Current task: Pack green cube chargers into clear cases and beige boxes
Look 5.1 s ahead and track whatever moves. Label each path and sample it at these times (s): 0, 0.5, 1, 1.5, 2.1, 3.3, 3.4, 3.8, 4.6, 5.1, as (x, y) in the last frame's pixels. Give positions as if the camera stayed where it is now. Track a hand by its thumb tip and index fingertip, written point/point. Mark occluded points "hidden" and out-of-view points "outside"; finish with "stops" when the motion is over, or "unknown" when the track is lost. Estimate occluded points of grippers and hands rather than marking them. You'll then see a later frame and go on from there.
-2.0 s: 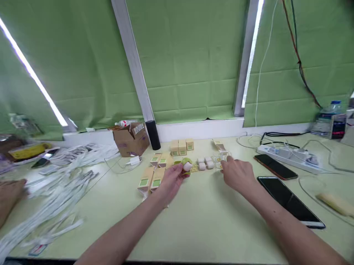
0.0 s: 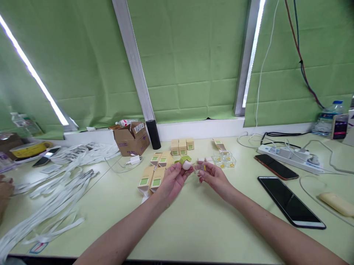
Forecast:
green cube charger with white end: (186, 163) (184, 161) (185, 162) (185, 162) (190, 166) (193, 169) stops
left hand: (181, 163)/(184, 165) (181, 165)/(180, 162) (183, 165)/(184, 162) (183, 164)/(186, 162) (188, 166)/(188, 164) (191, 171)/(190, 166) (191, 171)/(190, 165) (185, 167)/(185, 161) (193, 172)/(190, 165) (193, 172)/(190, 167)
right hand: (200, 171)/(197, 165) (209, 162)/(204, 160) (199, 174)/(199, 158) (196, 179)/(199, 169) (195, 179)/(197, 170) (195, 180)/(198, 170) (195, 180)/(198, 170) (197, 178)/(198, 169) (197, 175)/(197, 162) (197, 175)/(196, 163)

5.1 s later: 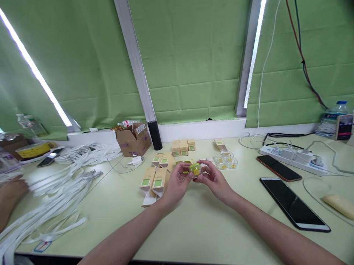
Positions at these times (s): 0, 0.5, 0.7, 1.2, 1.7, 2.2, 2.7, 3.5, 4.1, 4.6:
green cube charger with white end: (195, 169) (196, 170) (197, 170) (204, 162) (208, 161) (197, 168) (193, 172) (198, 182) stops
clear plastic case: (196, 172) (198, 173) (199, 173) (204, 165) (209, 164) (198, 171) (194, 175) (198, 187) stops
left hand: (194, 172)/(191, 167) (197, 174)/(191, 169) (196, 174)/(193, 169) (192, 176)/(194, 168) (189, 175)/(192, 180) (195, 173)/(192, 165) (194, 180)/(192, 167) (198, 190)/(200, 177) (197, 185)/(197, 173) (188, 172)/(191, 173)
right hand: (199, 176)/(197, 164) (194, 183)/(197, 164) (195, 180)/(197, 165) (210, 163)/(208, 158) (214, 160)/(209, 163) (199, 178)/(200, 165) (209, 168)/(209, 157) (212, 165)/(211, 160) (216, 162)/(212, 158) (219, 152)/(218, 153)

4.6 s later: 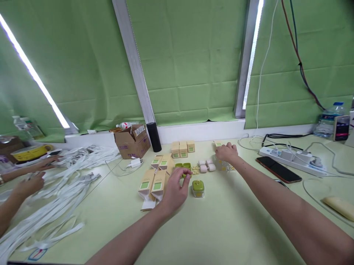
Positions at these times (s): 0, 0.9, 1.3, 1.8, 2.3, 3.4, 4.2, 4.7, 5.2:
beige box with green label: (220, 146) (193, 146) (187, 150) (203, 178) (199, 180) (195, 167) (197, 167) stops
left hand: (188, 174)/(191, 176) (180, 158)/(186, 153) (185, 156)/(187, 152) (188, 177)/(197, 174) (189, 181)/(193, 183) (190, 174)/(184, 160) (196, 180)/(195, 167) (193, 174)/(192, 165) (194, 175)/(194, 167)
right hand: (219, 154)/(218, 155) (205, 176)/(194, 160) (207, 179)/(199, 171) (212, 177)/(206, 165) (213, 179)/(203, 179) (206, 178)/(205, 162) (208, 173)/(201, 161) (203, 178)/(199, 163) (203, 175)/(201, 163)

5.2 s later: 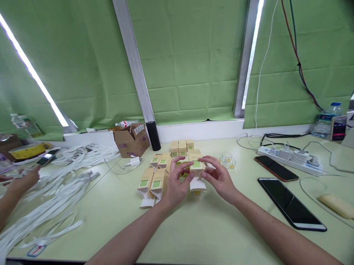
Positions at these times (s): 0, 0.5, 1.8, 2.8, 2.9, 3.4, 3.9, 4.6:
beige box with green label: (196, 166) (197, 166) (194, 162) (195, 163) (195, 163) (195, 162) (194, 162) (197, 151)

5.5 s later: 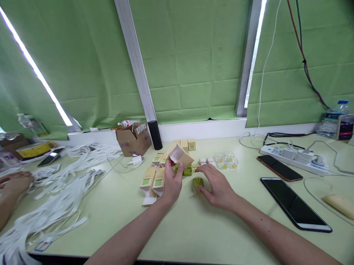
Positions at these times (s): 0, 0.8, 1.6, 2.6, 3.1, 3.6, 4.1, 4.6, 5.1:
green cube charger with white end: (198, 183) (208, 174) (209, 174) (208, 160) (204, 162) (200, 171) (200, 172) (197, 178) (198, 178)
clear plastic case: (197, 188) (208, 177) (209, 177) (207, 161) (203, 165) (198, 173) (199, 175) (197, 180) (198, 181)
beige box with green label: (181, 158) (192, 167) (199, 179) (198, 180) (199, 181) (199, 184) stops
left hand: (182, 162)/(177, 155) (191, 172)/(187, 160) (193, 172)/(196, 174) (190, 172)/(192, 161) (188, 175)/(192, 161) stops
right hand: (199, 186)/(194, 174) (214, 180)/(206, 169) (215, 180)/(208, 170) (213, 161)/(216, 153) (207, 164)/(211, 157) (202, 176)/(201, 169) (204, 178)/(199, 170) (202, 177)/(198, 179) (202, 174)/(199, 177)

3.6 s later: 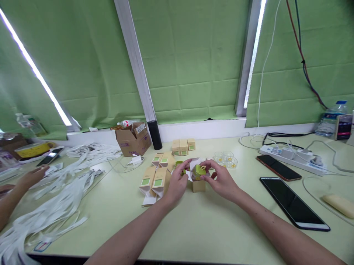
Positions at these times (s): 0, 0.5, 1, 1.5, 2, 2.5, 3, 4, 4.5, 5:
green cube charger with white end: (200, 171) (200, 172) (197, 177) (198, 178) (198, 179) (198, 180) (198, 180) hidden hidden hidden
clear plastic case: (198, 173) (199, 175) (197, 180) (198, 180) (198, 180) (198, 181) (198, 181) hidden hidden hidden
left hand: (187, 176)/(191, 160) (187, 177)/(191, 160) (187, 177)/(192, 161) (188, 177)/(193, 161) (188, 178)/(193, 161) (187, 177)/(193, 161) (190, 174)/(193, 162) (193, 176)/(193, 164) (193, 176)/(191, 169) (188, 180)/(193, 175)
right hand: (202, 176)/(201, 168) (204, 178)/(199, 170) (202, 177)/(198, 179) (202, 173)/(199, 177) (200, 174)/(198, 178) (204, 168)/(202, 170) (204, 173)/(203, 166) (199, 174)/(201, 167) (199, 174)/(200, 167) (204, 175)/(202, 172)

